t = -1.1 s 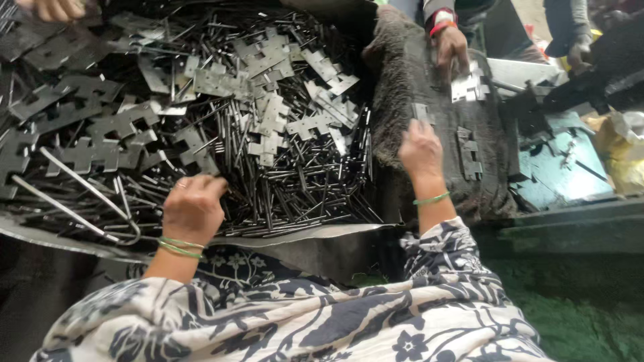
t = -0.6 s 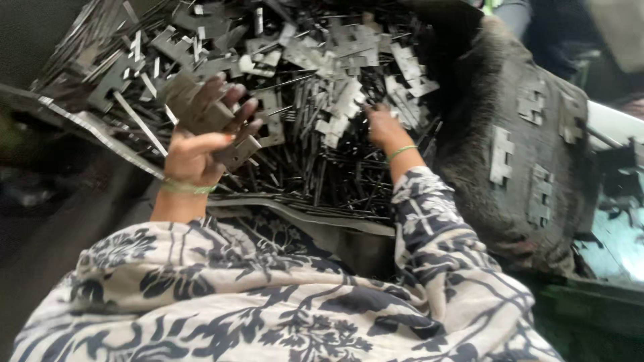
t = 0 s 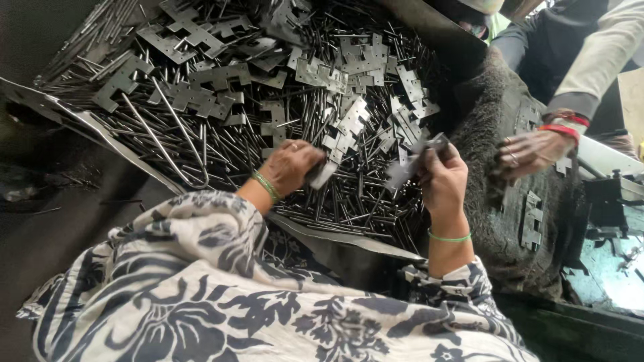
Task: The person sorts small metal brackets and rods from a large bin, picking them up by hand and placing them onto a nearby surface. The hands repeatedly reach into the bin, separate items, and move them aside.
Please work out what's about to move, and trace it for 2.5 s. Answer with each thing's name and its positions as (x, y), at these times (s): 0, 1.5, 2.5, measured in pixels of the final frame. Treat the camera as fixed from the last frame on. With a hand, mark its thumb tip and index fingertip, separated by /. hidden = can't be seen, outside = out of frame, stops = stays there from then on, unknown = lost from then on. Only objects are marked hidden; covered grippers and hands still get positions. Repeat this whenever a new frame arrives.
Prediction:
notched silver hinge plate: (416, 162) (502, 190) (502, 190)
notched gray hinge plate: (322, 172) (343, 145) (413, 178)
left hand: (314, 162)/(319, 155) (307, 141)/(306, 135) (297, 151)/(301, 144)
right hand: (421, 153)/(423, 143) (341, 162)/(350, 125) (430, 162)/(432, 152)

